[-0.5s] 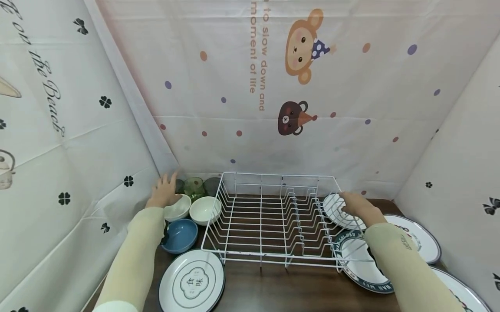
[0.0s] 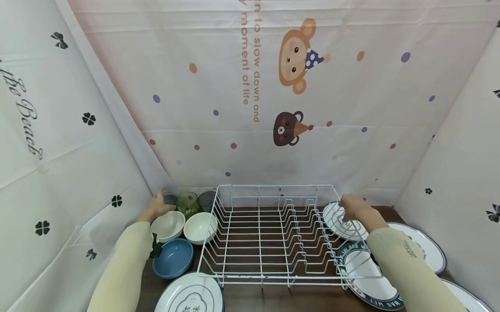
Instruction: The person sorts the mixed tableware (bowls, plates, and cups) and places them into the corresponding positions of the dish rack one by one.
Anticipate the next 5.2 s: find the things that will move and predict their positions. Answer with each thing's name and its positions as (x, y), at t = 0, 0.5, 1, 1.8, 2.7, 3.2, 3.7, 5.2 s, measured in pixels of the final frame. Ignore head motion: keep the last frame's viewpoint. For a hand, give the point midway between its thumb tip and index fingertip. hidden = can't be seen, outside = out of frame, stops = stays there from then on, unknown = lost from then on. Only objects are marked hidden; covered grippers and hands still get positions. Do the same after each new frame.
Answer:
small gray glass cup: (170, 201) (170, 201) (167, 201) (165, 193) (194, 189) (224, 194) (239, 199) (259, 212)
left hand: (167, 198) (165, 201) (164, 204) (163, 194) (195, 188) (225, 194) (239, 200) (256, 213)
right hand: (347, 217) (346, 217) (346, 216) (346, 217) (346, 217) (348, 219) (326, 208) (274, 205)

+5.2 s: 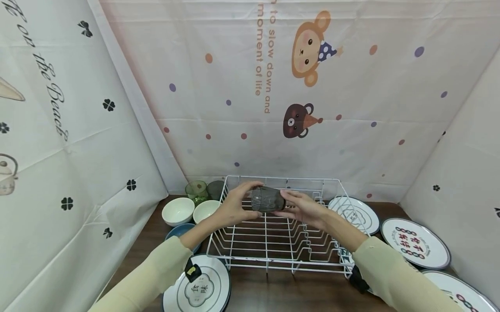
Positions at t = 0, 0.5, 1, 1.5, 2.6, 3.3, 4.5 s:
small gray glass cup: (267, 199) (285, 187) (292, 181) (289, 183) hidden (278, 191) (278, 193)
left hand: (264, 200) (235, 193) (222, 217) stops
right hand: (282, 194) (299, 184) (305, 173) (293, 176) unknown

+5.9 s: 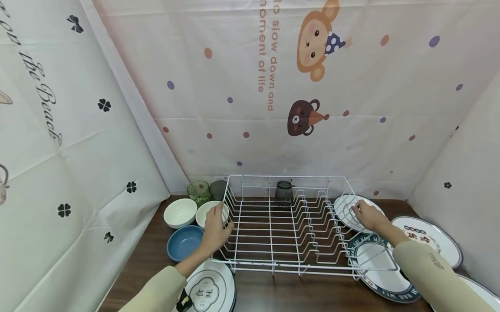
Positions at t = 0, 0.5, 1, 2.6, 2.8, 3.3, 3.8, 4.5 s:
green glass cup: (198, 192) (198, 192) (202, 190) (201, 175) (211, 175) (234, 185) (255, 191) (272, 193)
left hand: (226, 213) (200, 177) (199, 187) (203, 174) (214, 174) (236, 185) (257, 190) (273, 192)

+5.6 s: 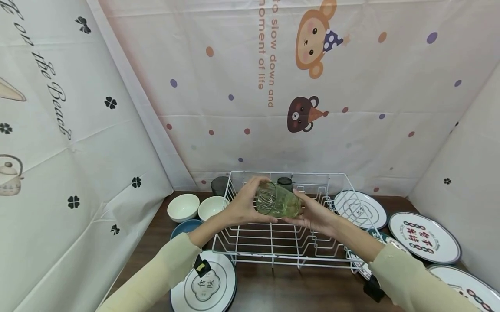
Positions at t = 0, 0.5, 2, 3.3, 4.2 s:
green glass cup: (277, 201) (297, 194) (275, 180) (261, 188) (261, 188)
left hand: (276, 201) (262, 207) (231, 214) stops
right hand: (293, 194) (314, 187) (277, 168) (256, 180) (259, 182)

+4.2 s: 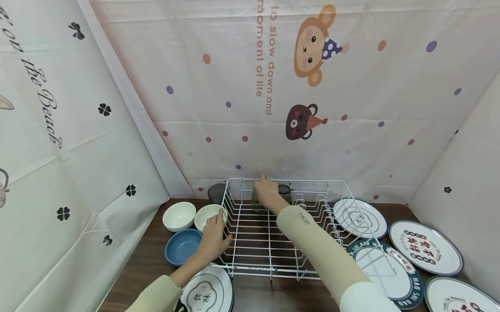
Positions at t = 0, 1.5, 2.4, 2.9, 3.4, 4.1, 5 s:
large dark gray glass cup: (218, 193) (218, 193) (218, 193) (218, 193) (219, 192) (218, 188) (213, 180)
left hand: (226, 224) (226, 222) (212, 197) (208, 191) (218, 194) (217, 191) (212, 183)
right hand: (257, 190) (358, 207) stops

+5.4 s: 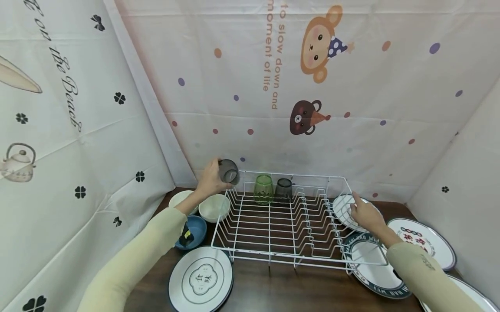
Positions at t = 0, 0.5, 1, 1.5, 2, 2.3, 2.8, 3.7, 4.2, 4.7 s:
large dark gray glass cup: (228, 172) (255, 189) (269, 189) (268, 190) (265, 197) (282, 191) (286, 196) (250, 197) (248, 197) (245, 199)
left hand: (229, 173) (254, 189) (267, 190) (267, 192) (258, 200) (232, 207) (230, 206) (225, 206) stops
right hand: (358, 200) (330, 194) (282, 190) (283, 186) (284, 188) (296, 184) (298, 183) (247, 185) (241, 190) (239, 191)

